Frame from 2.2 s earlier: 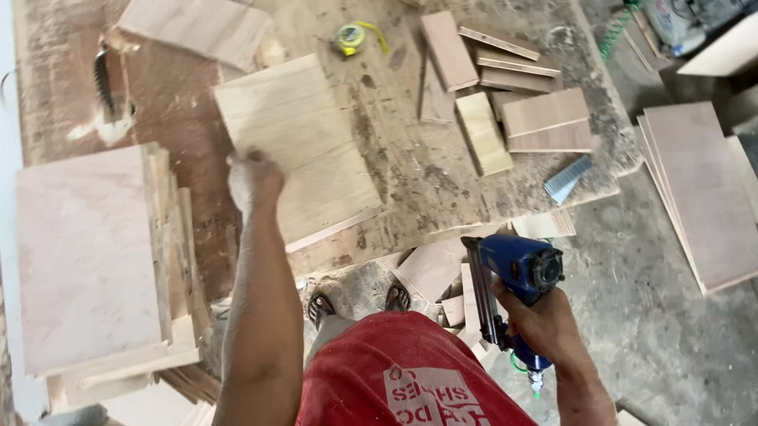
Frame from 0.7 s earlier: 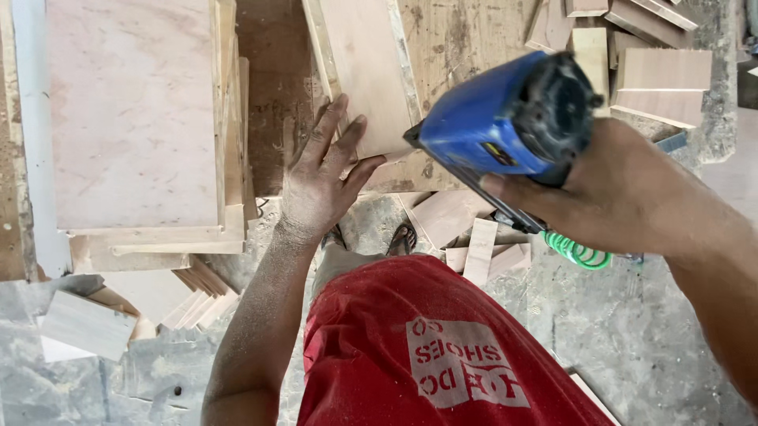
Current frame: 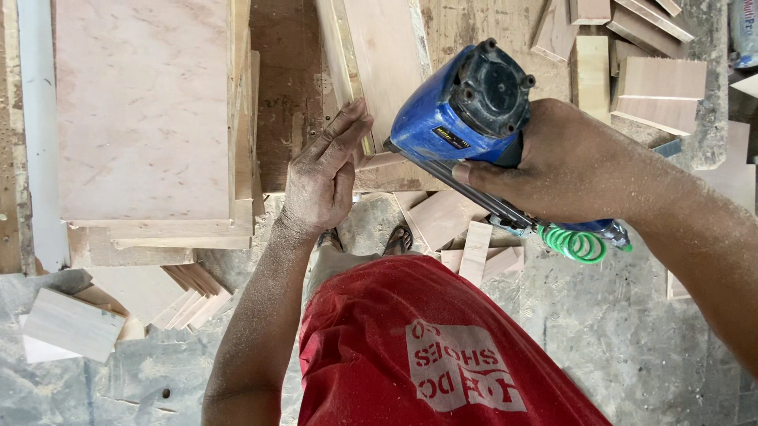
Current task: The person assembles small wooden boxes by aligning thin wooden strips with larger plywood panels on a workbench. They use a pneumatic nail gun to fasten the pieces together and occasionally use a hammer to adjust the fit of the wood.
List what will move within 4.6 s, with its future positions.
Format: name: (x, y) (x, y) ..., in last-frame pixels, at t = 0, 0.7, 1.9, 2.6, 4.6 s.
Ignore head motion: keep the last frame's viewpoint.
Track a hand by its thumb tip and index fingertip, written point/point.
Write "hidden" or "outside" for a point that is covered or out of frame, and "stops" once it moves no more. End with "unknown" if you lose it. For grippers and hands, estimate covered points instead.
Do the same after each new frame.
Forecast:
blue pneumatic nail gun: (468, 128) (468, 126) (513, 139) (566, 162) (515, 129)
narrow plywood box: (377, 77) (370, 67) (361, 41) (327, 28) outside
left hand: (343, 155)/(370, 126) (343, 151)/(370, 123) (363, 164)/(375, 127) (371, 183)/(349, 159) unknown
right hand: (464, 177)/(468, 163) (473, 174)/(483, 177) (507, 189)/(513, 178) (568, 205)/(573, 176) outside

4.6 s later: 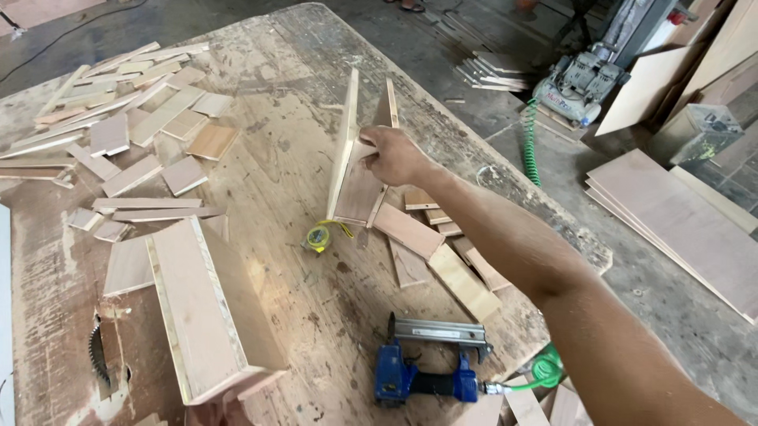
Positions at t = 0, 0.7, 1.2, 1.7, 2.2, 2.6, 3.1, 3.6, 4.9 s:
blue pneumatic nail gun: (426, 361) (426, 361) (416, 353) (457, 377) (610, 402) outside (492, 397) (431, 314) (442, 318)
narrow plywood box: (362, 154) outside outside outside (354, 412) outside outside outside outside
right hand: (366, 168)/(362, 153) outside (417, 409)/(418, 374) outside/(481, 404) outside outside outside (424, 369)/(432, 342) outside

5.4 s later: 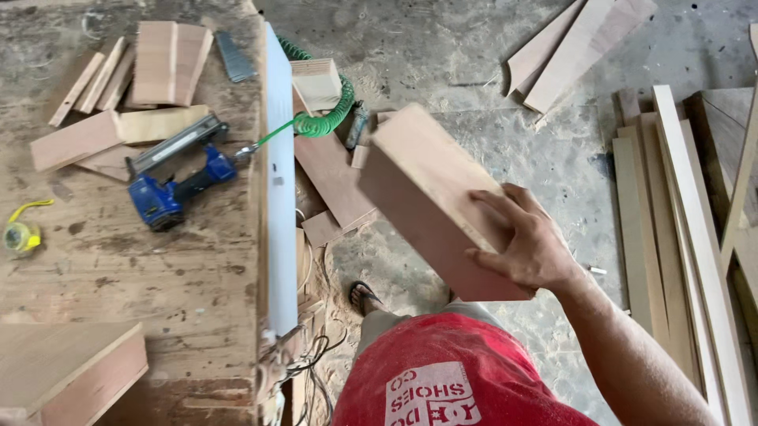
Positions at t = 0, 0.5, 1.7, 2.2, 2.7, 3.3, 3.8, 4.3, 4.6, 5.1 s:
narrow plywood box: hidden hidden (375, 59) (394, 69) (398, 68) (396, 64) (394, 54) (392, 63) stops
narrow plywood box: (441, 204) (634, 179) outside (433, 50) (418, 62) (417, 62) (410, 49) stops
right hand: (471, 263)/(470, 197) (618, 234)/(636, 199) (492, 47)/(506, 14) (445, 103)/(457, 85) (424, 98)/(430, 79) (433, 97)/(444, 84) (427, 72)/(440, 67) (445, 171)/(451, 173) (397, 137)/(392, 131) (384, 205)/(375, 206)

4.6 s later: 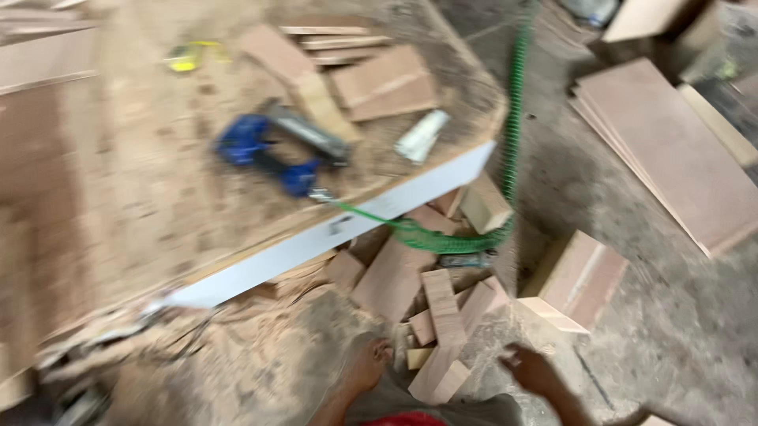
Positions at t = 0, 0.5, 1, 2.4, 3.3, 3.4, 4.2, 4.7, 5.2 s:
plywood panel: hidden outside outside outside outside outside (319, 54) (271, 66) (223, 102)
thin wooden strip: hidden hidden hidden hidden hidden hidden (98, 85) (255, 199) (243, 169)
left hand: (392, 355)/(392, 348) (236, 341)/(244, 332) (42, 310)/(22, 322) outside unknown
right hand: (496, 362)/(503, 353) (380, 363)/(382, 348) (320, 248)/(330, 248) (67, 157)/(99, 115) (72, 121)/(110, 114) (79, 111)/(107, 109) (441, 112)/(440, 106) (386, 117)/(396, 113) (321, 109)/(327, 110)

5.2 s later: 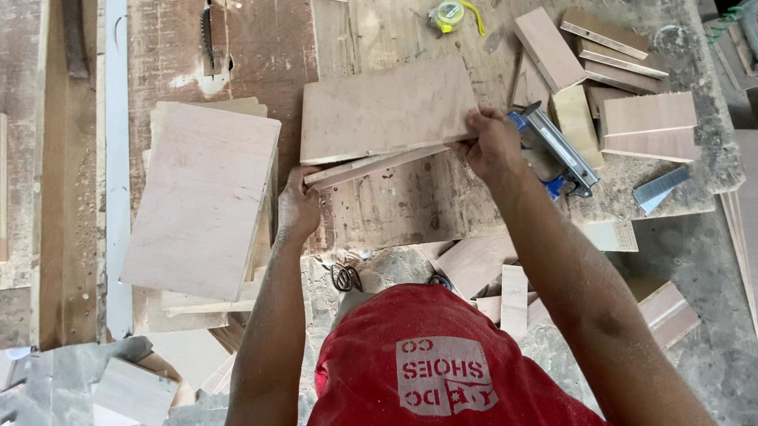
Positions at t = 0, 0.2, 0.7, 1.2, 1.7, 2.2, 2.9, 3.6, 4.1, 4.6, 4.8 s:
plywood panel: (388, 109) (392, 104) (440, 22) (390, 89) (376, 96) (387, 92) (394, 96) stops
thin wooden strip: (379, 166) (387, 158) (396, 153) (406, 142) (389, 149) (400, 141) (401, 136) stops
left hand: (319, 188)/(318, 172) (322, 180)/(317, 166) (321, 181)/(324, 165) (320, 162)/(299, 131) (337, 168)/(323, 136) (328, 150)/(310, 134) (325, 144)/(312, 123) (326, 134)/(318, 124) stops
right hand: (478, 115)/(480, 113) (478, 98)/(481, 97) (475, 12)/outside (342, 151)/(336, 131) (417, 105)/(422, 87) (472, 109)/(477, 96) (477, 115)/(478, 100) (483, 111)/(481, 99) (479, 110)/(477, 105) (486, 106)/(477, 104) (486, 106)/(477, 103)

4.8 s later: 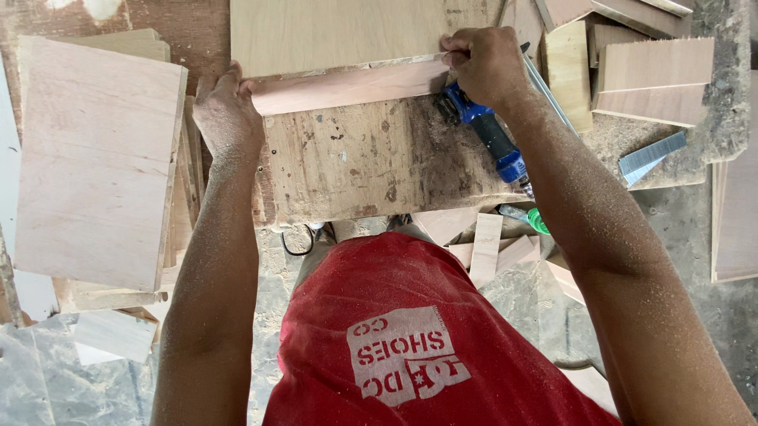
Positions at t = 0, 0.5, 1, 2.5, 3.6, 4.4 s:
blue pneumatic nail gun: (500, 128) (500, 128) (500, 128) (511, 25) (493, 21) (421, 24)
plywood panel: (339, 34) (339, 29) (338, 17) (330, 20) (327, 19) (322, 21)
left hand: (243, 85)/(236, 67) (245, 90)/(241, 73) (251, 92)/(250, 94) (258, 92)/(245, 86) (257, 90)/(243, 82) (261, 91)/(244, 79)
right hand: (455, 52)/(445, 47) (452, 54)/(445, 47) (454, 64)/(443, 54) (501, 52)/(532, 71) (487, 52)/(512, 63) (422, 62)/(453, 66)

